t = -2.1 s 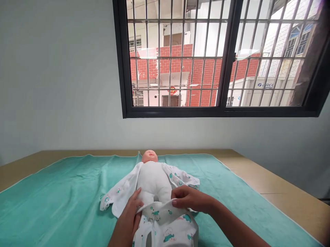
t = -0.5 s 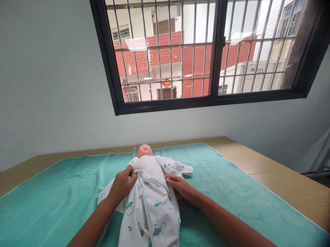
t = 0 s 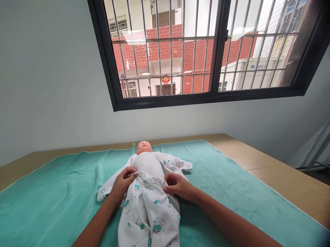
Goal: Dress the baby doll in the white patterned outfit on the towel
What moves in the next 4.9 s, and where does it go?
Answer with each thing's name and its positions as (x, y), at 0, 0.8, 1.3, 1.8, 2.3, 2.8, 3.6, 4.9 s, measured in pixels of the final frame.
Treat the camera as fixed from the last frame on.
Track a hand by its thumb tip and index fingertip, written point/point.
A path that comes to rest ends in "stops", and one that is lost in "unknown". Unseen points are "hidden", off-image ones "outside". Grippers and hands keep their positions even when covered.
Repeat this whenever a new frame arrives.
white patterned baby pants: (150, 208) (154, 200) (155, 202) (155, 202) (155, 198) (155, 203) (152, 196) (152, 185)
left hand: (138, 173)/(136, 174) (134, 167)/(132, 174) (134, 173)/(133, 179) (136, 190)/(140, 175) (137, 178)/(138, 172) (139, 176)/(135, 173) (132, 163)/(133, 167) (134, 162)/(135, 157)
right hand: (163, 190)/(168, 186) (163, 161)/(166, 162) (161, 163)/(161, 165) (166, 177)/(164, 171) (161, 167)/(158, 165) (160, 169)/(161, 168) (161, 166)/(164, 165) (159, 158)/(160, 159)

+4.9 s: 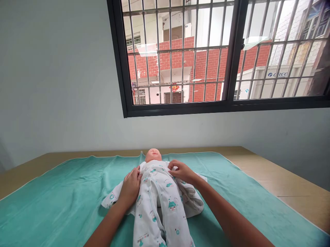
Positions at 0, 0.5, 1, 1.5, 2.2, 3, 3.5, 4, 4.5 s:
left hand: (141, 174)/(142, 167) (141, 172)/(141, 172) (142, 170)/(143, 171) (138, 171)/(140, 174) (141, 192)/(144, 190) (143, 181)/(142, 181) (136, 176)/(136, 176) (149, 174)/(152, 172) (152, 179)/(153, 183)
right hand: (169, 172)/(170, 173) (172, 167)/(173, 170) (170, 168)/(169, 168) (169, 164)/(166, 166) (173, 181)/(171, 177) (174, 178)/(172, 175) (155, 173)/(150, 168) (166, 164)/(164, 165) (167, 163)/(168, 167)

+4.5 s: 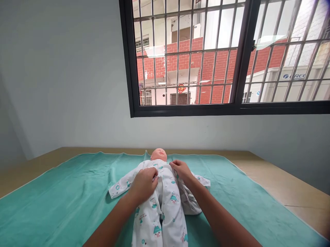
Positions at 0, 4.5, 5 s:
white patterned baby pants: (161, 204) (168, 206) (164, 208)
left hand: (155, 177)/(156, 180) (152, 206)/(157, 198) unknown

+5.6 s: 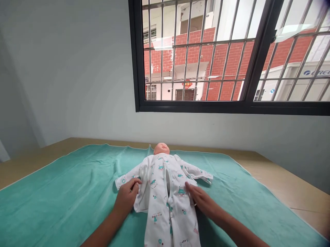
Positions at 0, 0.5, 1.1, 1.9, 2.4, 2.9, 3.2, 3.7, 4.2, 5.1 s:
white patterned baby shirt: (183, 173) (185, 177) (186, 176) (170, 179) (168, 179) (166, 179) (165, 180) (167, 177) (166, 178) (166, 175)
left hand: (138, 184)/(142, 187) (140, 187)/(137, 193) (140, 180)/(139, 179) (152, 168)/(151, 168) (170, 157)/(168, 154) (161, 153)/(164, 156) (162, 153)/(164, 155) (164, 150)/(165, 152) (163, 151)/(164, 151) (165, 171)/(167, 174)
right hand: (184, 186)/(182, 194) (197, 186)/(197, 186) (204, 174)/(199, 169) (181, 164)/(177, 163) (171, 155)/(167, 155) (164, 156)/(166, 160) (167, 154)/(166, 158) (163, 149)/(165, 154) (165, 151)/(165, 153) (169, 176)/(168, 179)

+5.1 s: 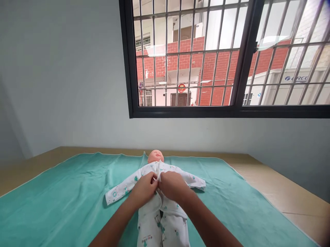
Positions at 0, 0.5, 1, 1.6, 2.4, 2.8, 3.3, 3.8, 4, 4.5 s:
left hand: (157, 181)/(159, 184) (157, 233)/(163, 224) (154, 225)/(157, 208) (152, 217)/(154, 205) (153, 209)/(156, 211) (158, 190)/(159, 193) (157, 186)/(157, 191) (157, 186)/(156, 188) (158, 187)/(156, 187) (157, 188)/(153, 189)
right hand: (161, 186)/(161, 191) (180, 222)/(175, 215) (182, 231)/(176, 232) (168, 207)/(162, 203) (167, 193)/(169, 197) (164, 190)/(163, 193) (160, 182)/(163, 188) (158, 190)/(158, 188) (159, 190)/(158, 188) (158, 193)/(155, 189)

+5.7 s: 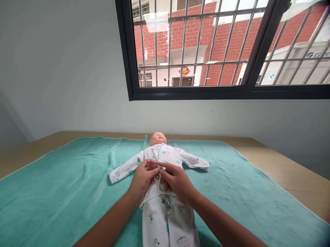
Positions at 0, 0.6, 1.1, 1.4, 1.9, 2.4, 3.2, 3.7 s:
left hand: (160, 169)/(156, 164) (160, 169)/(154, 164) (158, 159)/(157, 158) (159, 156)/(160, 156) (161, 151)/(160, 154) (163, 154)/(164, 155) (164, 151)/(163, 151) (163, 151)/(162, 152)
right hand: (160, 171)/(155, 165) (160, 172)/(157, 166) (165, 161)/(163, 160) (155, 150)/(162, 156) (163, 150)/(166, 155) (165, 151)/(167, 153) (164, 148)/(166, 154) (163, 149)/(167, 155)

